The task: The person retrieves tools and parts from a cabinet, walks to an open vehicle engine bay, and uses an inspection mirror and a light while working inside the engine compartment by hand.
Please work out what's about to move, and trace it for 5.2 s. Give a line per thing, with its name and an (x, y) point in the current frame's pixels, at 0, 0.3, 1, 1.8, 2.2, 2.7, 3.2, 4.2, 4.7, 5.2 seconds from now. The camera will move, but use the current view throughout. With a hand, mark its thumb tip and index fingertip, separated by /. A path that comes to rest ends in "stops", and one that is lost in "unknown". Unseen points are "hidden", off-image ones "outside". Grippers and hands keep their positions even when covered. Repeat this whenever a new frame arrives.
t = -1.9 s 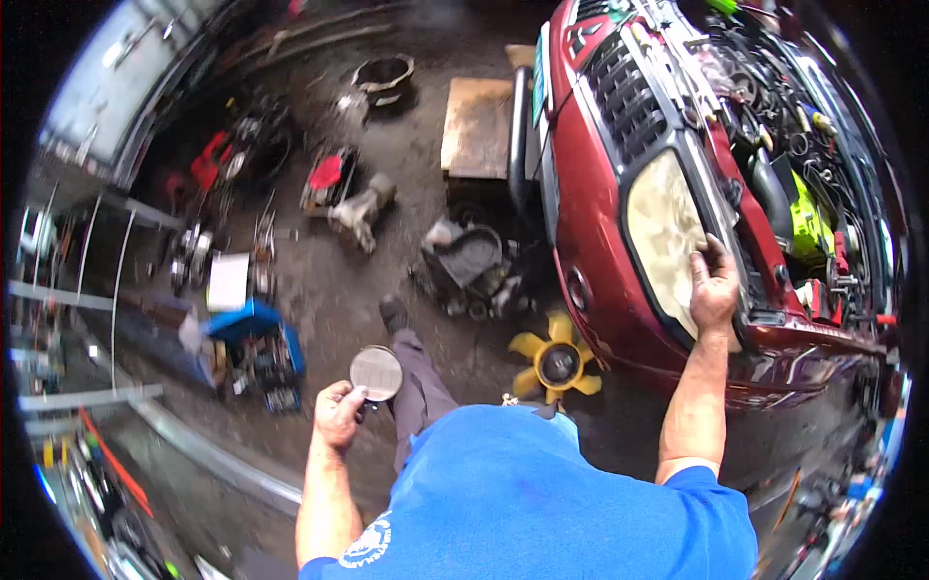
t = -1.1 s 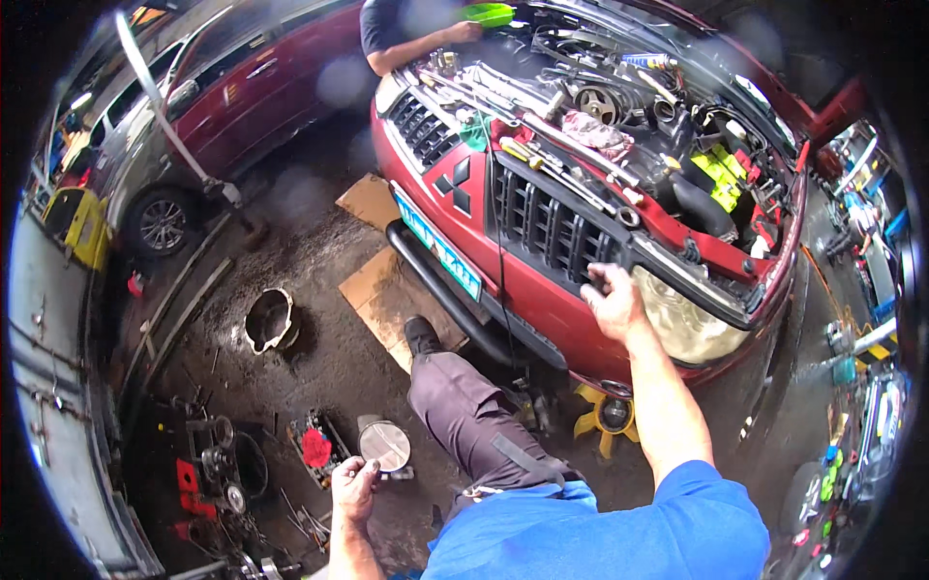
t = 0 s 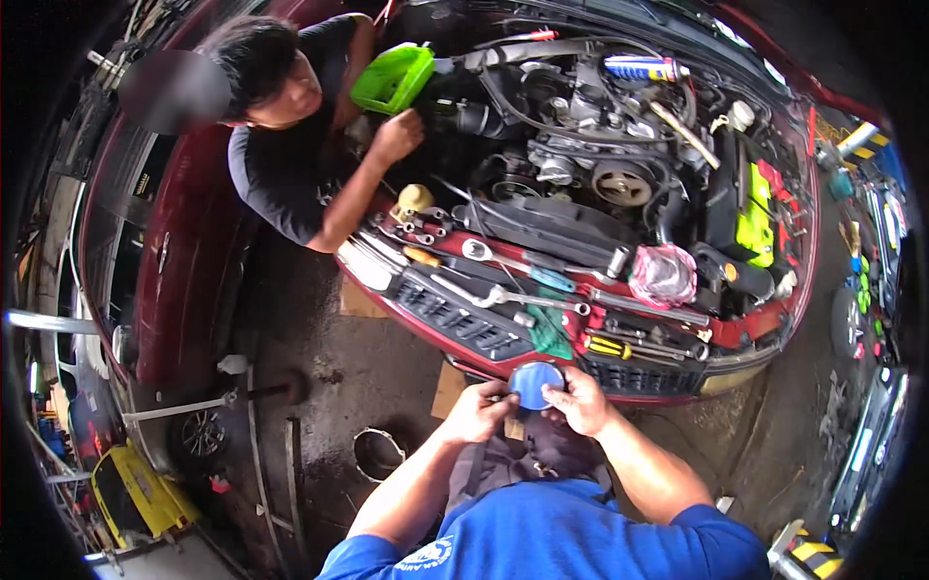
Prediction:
round inspection mirror: (536, 386) (533, 362) (617, 355) (768, 236) (760, 232) hidden hidden hidden (756, 219) (756, 219)
left hand: (516, 393)/(514, 396) (501, 373)/(499, 374) (526, 249)/(532, 237) (550, 212)/(551, 200) (548, 216)/(550, 202) (555, 213)/(553, 201) (562, 217)/(557, 205) (569, 224)/(566, 205) (576, 222)/(581, 206) (557, 258)/(569, 259)
right hand: (547, 386)/(540, 374) (542, 367)/(541, 357) (619, 367)/(623, 362) (767, 240)/(772, 241) (761, 235)/(761, 237) (761, 233)/(759, 240) (740, 262)/(745, 263) (668, 285)/(676, 284) (658, 273)/(668, 274) (657, 267)/(667, 270)

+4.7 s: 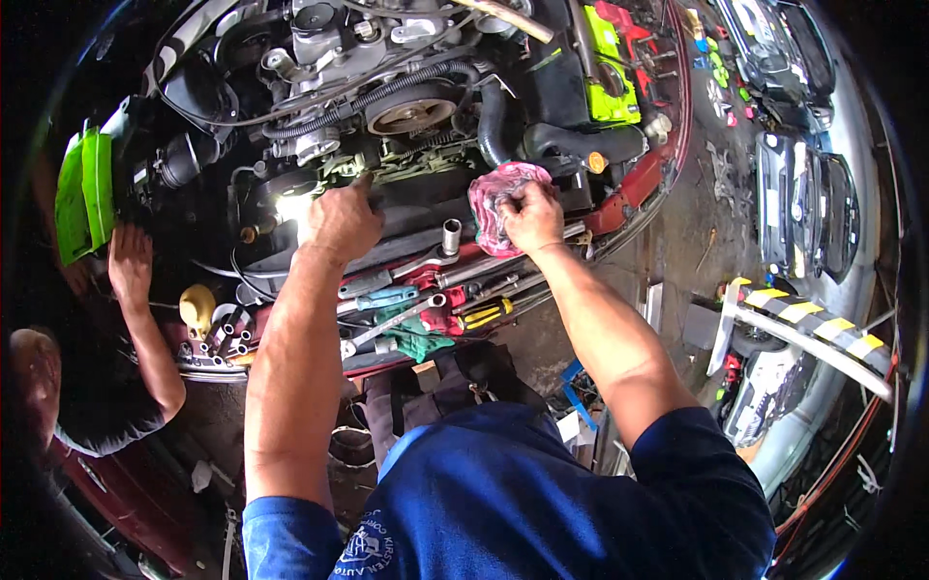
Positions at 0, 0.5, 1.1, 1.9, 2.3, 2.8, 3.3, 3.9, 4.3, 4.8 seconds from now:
small metal bolt: hidden hidden (427, 339) (460, 335) (535, 268) (530, 252) (532, 268) hidden hidden hidden
left hand: (374, 215)/(369, 182) (379, 285)/(392, 275) (428, 341)/(431, 327) (475, 348)/(482, 329) (471, 343)/(470, 323) (414, 356)/(402, 332) (393, 350)/(387, 332) (405, 342)/(392, 323) (372, 351)/(361, 337) (460, 305)/(459, 281)
right hand: (503, 198)/(517, 193) (500, 194)/(513, 190) (442, 350)/(440, 329) (460, 345)/(449, 325) (524, 278)/(524, 273) (527, 247)/(537, 257) (534, 272)/(542, 256) (583, 204)/(591, 200) (601, 91)/(616, 85) (607, 92)/(617, 86)

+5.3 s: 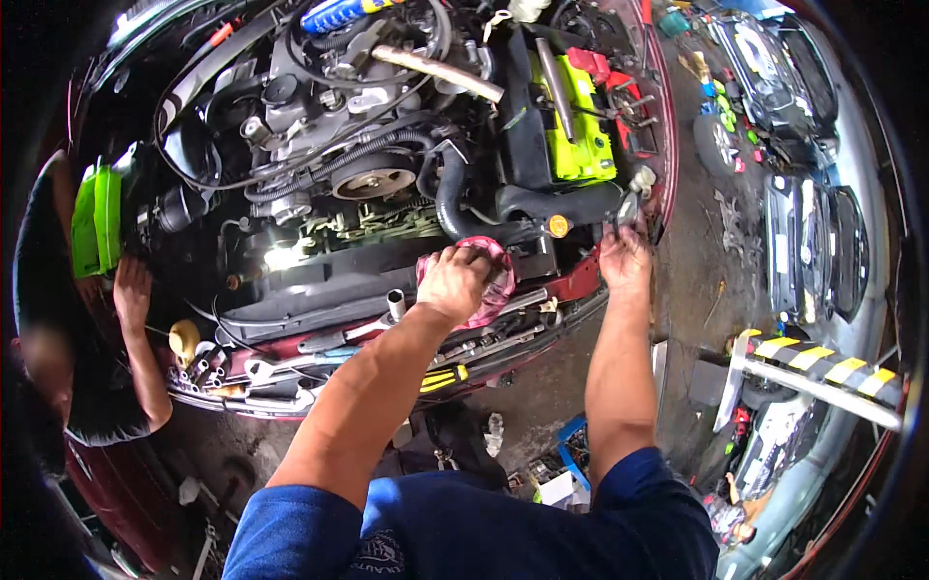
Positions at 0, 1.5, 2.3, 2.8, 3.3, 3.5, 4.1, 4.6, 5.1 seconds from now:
round inspection mirror: (629, 210) (510, 342) (436, 308) (369, 215) (378, 264) (370, 261) (362, 256) stops
pink stained rag: (476, 278) (479, 273) (436, 289) stops
left hand: (480, 274)/(486, 259) (479, 271)/(457, 276) (410, 317)/(412, 315) (270, 285)/(257, 278) (277, 295)/(265, 284) (282, 300)/(267, 286) (285, 308)/(267, 288) stops
right hand: (624, 227)/(634, 204) (510, 352)/(516, 315) (482, 344)/(477, 323) (403, 230)/(414, 224) (402, 263)/(414, 252) (391, 265)/(398, 258) (379, 257)/(385, 248) stops

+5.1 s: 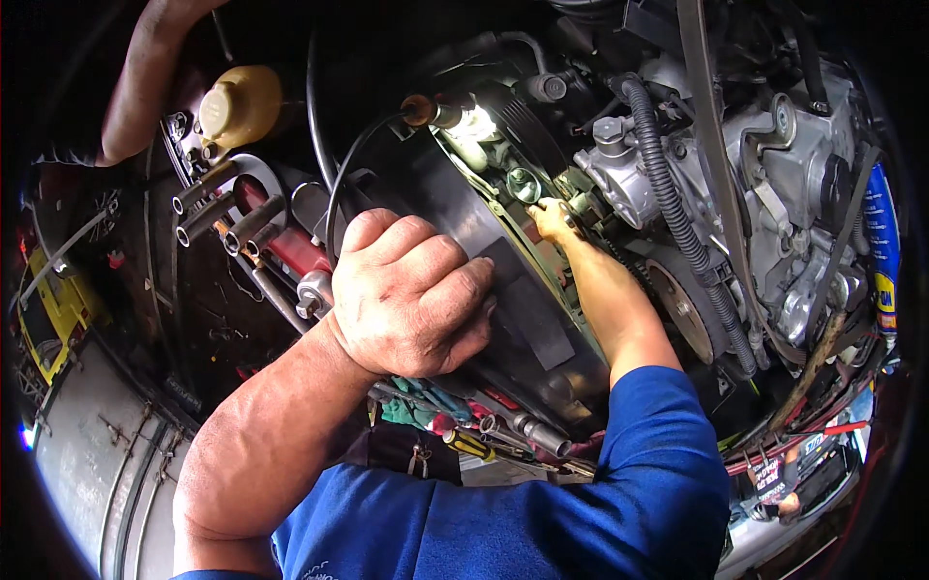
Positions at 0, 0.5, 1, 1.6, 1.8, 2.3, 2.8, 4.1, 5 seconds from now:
round inspection mirror: (523, 186) (523, 186) (531, 231) (557, 266) (564, 267) (596, 257) (612, 303) (586, 280) (581, 259)
corded work light bulb: (460, 119) (460, 119) (460, 119) (468, 124) (468, 125) (507, 198) (556, 258) (569, 260) (566, 258)
left hand: (466, 306)/(483, 266) (469, 308)/(483, 267) (475, 296)/(490, 265) (450, 102)/(440, 66) (425, 108)/(430, 85) (504, 170)/(492, 138) (589, 286)/(560, 225) (578, 270)/(556, 227) (565, 252)/(557, 226)
right hand: (529, 207)/(540, 205) (529, 208)/(539, 206) (545, 252)/(555, 248) (572, 286)/(585, 300) (576, 288)/(588, 301) (593, 283)/(603, 288) (627, 341)/(625, 334) (594, 308)/(599, 301) (585, 285)/(591, 282)

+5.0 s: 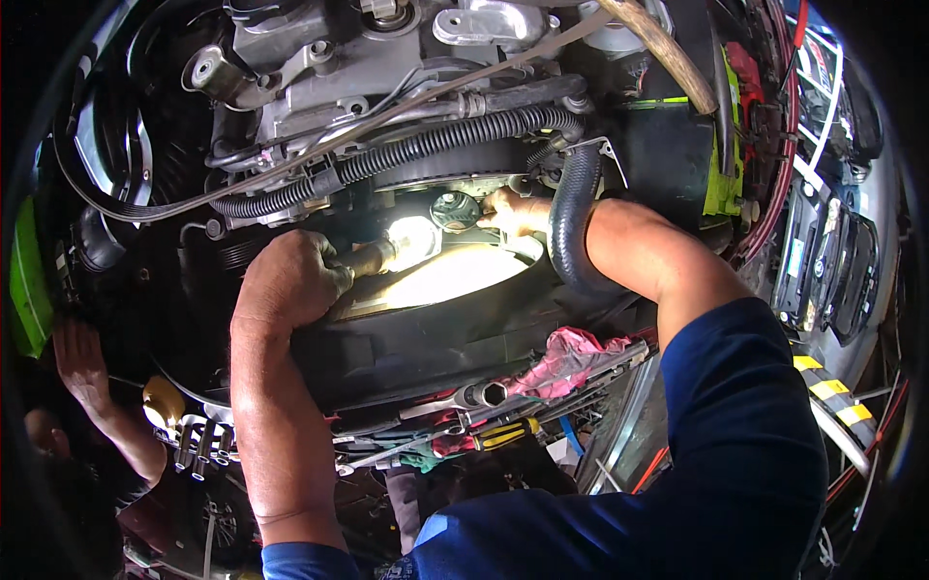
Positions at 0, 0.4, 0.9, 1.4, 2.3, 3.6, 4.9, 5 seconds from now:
round inspection mirror: (454, 210) (454, 211) (459, 218) (510, 225) (635, 219) (597, 38) (694, 246) (694, 244)
left hand: (337, 272)/(325, 261) (340, 270)/(326, 260) (351, 270)/(326, 257) (361, 267)/(311, 249) (209, 270)/(208, 259) (211, 269)/(218, 247) (428, 412)/(423, 406) (424, 423)/(426, 405)
right hand: (478, 221)/(484, 212) (478, 221)/(485, 213) (483, 227)/(493, 218) (549, 227)/(550, 212) (656, 245)/(668, 239) (619, 70)/(545, 65) (687, 268)/(697, 267) (686, 267)/(695, 266)

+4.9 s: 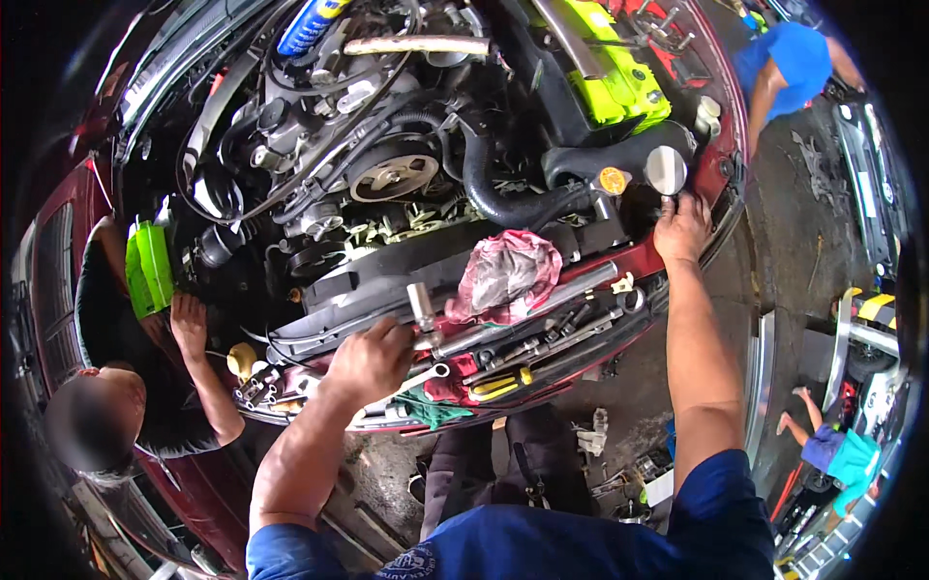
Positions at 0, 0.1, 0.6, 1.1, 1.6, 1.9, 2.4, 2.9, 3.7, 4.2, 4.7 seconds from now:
ratchet wrench with deep socket: (422, 333) (404, 319) (438, 220) hidden hidden hidden hidden hidden hidden hidden (496, 303)
left hand: (409, 345)/(403, 339) (390, 339)/(390, 323) (424, 230)/(416, 224) (476, 239)/(478, 227) (483, 242)/(483, 233) (474, 240)/(471, 231) (455, 240)/(451, 232) (451, 240)/(446, 234) (441, 235)/(434, 231) (384, 225)/(374, 225) (422, 333)/(437, 307)

